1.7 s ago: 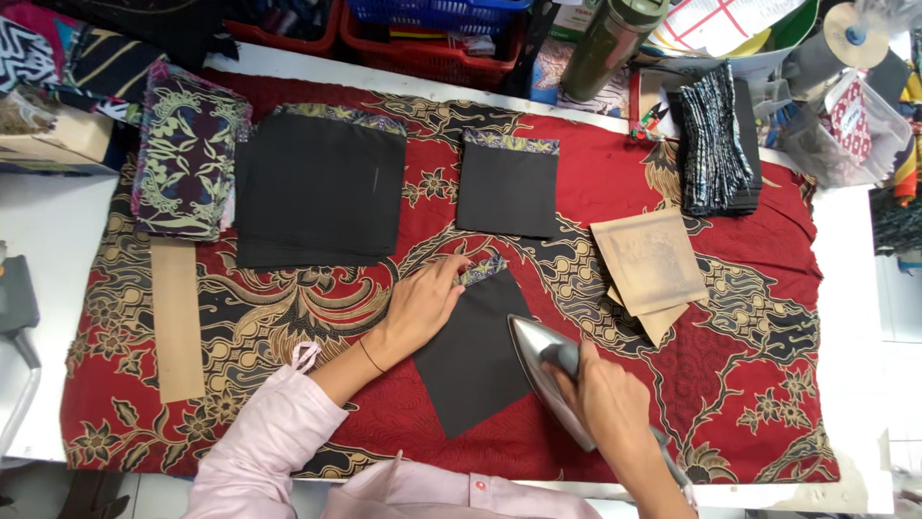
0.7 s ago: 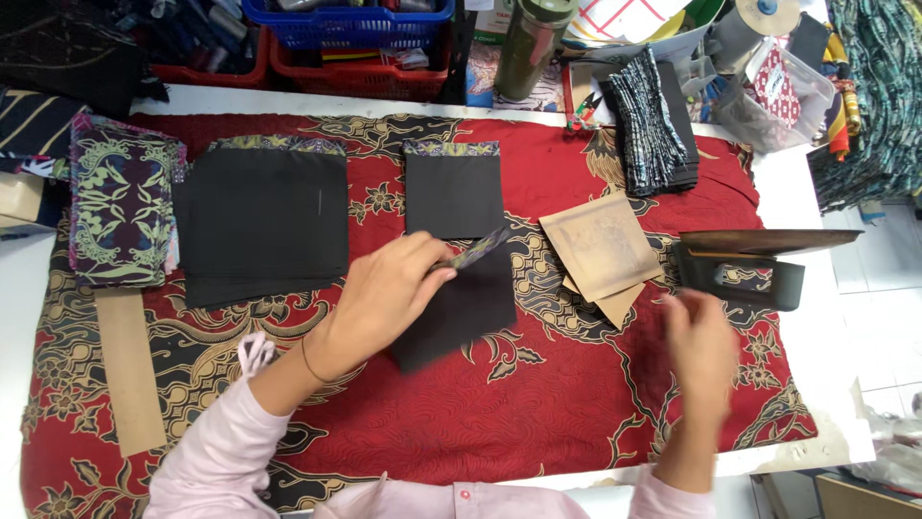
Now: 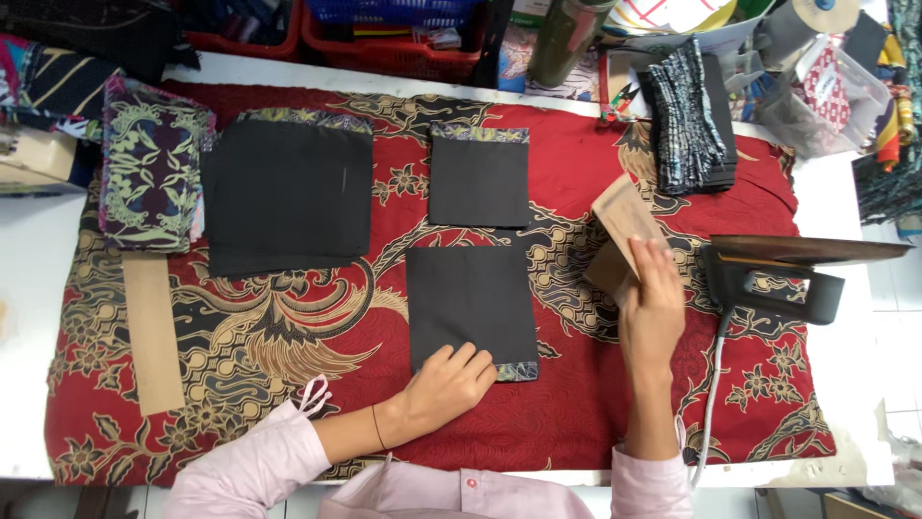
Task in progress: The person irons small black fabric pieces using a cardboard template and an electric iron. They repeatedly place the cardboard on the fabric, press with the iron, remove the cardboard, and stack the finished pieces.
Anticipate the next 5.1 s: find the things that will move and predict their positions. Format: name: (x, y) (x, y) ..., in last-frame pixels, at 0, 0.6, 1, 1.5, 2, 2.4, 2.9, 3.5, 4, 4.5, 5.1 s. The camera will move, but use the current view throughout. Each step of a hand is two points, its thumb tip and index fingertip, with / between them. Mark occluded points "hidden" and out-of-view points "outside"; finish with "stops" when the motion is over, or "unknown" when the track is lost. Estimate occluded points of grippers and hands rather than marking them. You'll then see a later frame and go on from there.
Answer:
black fabric piece with patterned trim: (471, 310) (466, 270) stops
large square cardboard template: (631, 223) (464, 323) (467, 328) stops
left hand: (480, 378)/(479, 375) (417, 363)/(406, 306) (424, 382)/(420, 290) (425, 386)/(421, 286) (428, 387)/(424, 284) (425, 384)/(425, 287) (423, 383)/(423, 292) (425, 384)/(423, 293) (436, 383)/(440, 300) (507, 351)/(532, 328) (496, 368)/(527, 356)
right hand: (636, 280)/(635, 242) (508, 362)/(466, 339) (496, 384)/(470, 355) (521, 369)/(515, 339) (514, 387)/(518, 335) (518, 382)/(520, 331) (516, 386)/(515, 335) (518, 379)/(515, 335) (521, 375)/(516, 339) (522, 377)/(545, 354) (700, 324)/(775, 324)

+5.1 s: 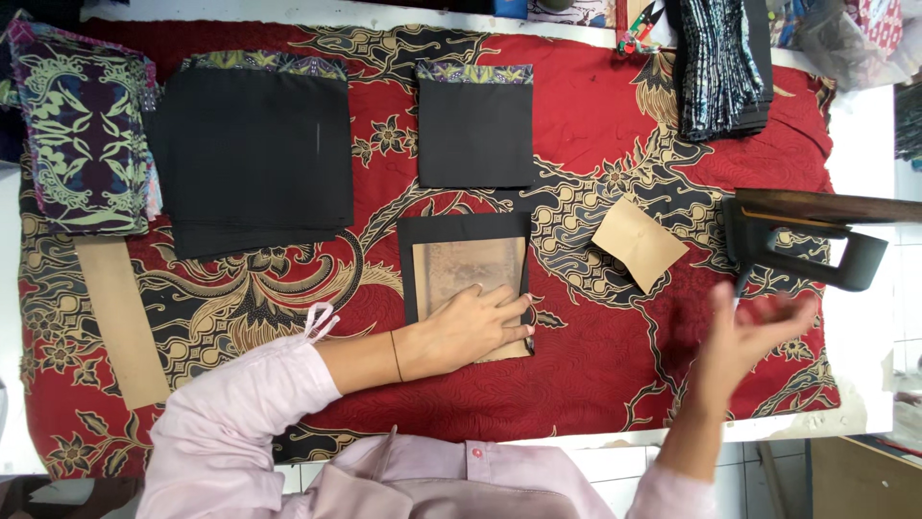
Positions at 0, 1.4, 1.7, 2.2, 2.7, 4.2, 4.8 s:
electric iron: (810, 234) (539, 306) (534, 298) (612, 396) (791, 237) (773, 237) (773, 237)
small cardboard piece: (638, 244) (638, 244) (638, 244) (638, 244) (638, 244) (522, 232) (638, 219)
left hand: (496, 341)/(529, 327) (461, 333)/(486, 275) (467, 319)/(493, 273) (479, 316)/(522, 273) (473, 316)/(522, 270) (457, 330)/(474, 264) (406, 339)/(413, 285)
right hand: (718, 290)/(801, 291) (553, 289)/(590, 294) (545, 277)/(582, 285) (632, 384)/(659, 366) (784, 255)/(808, 249) (557, 251)/(522, 222) (450, 356)/(439, 308)

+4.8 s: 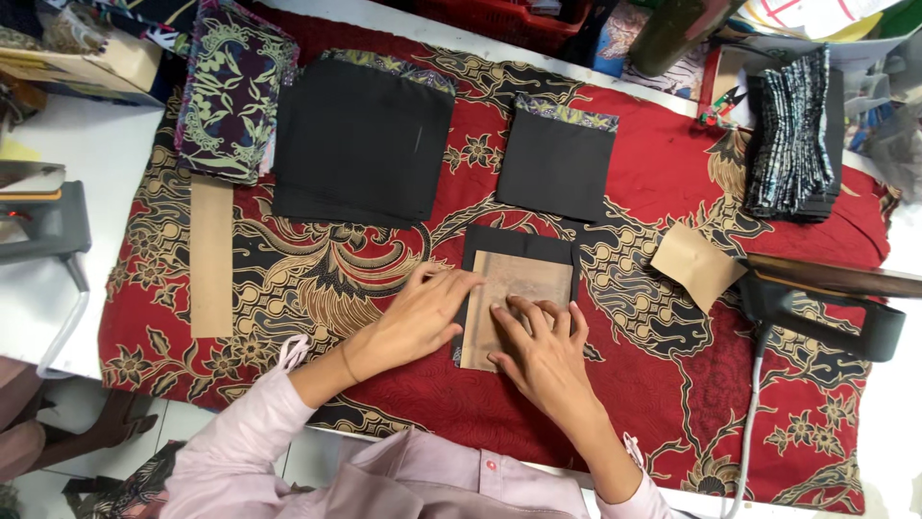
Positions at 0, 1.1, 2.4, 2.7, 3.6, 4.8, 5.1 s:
electric iron: (825, 301) (825, 301) (498, 405) (495, 389) (493, 340) (546, 313) (819, 310)
left hand: (458, 330)/(480, 280) (469, 354)/(488, 305) (470, 350)/(500, 298) (470, 313)/(499, 297) (478, 269)/(483, 267) (474, 335)/(486, 324) (493, 340)/(511, 323)
right hand: (494, 356)/(496, 308) (498, 357)/(499, 309) (501, 425)/(532, 403) (498, 400)/(530, 391) (493, 337)/(525, 344) (551, 280)/(590, 282) (842, 337)/(864, 337)

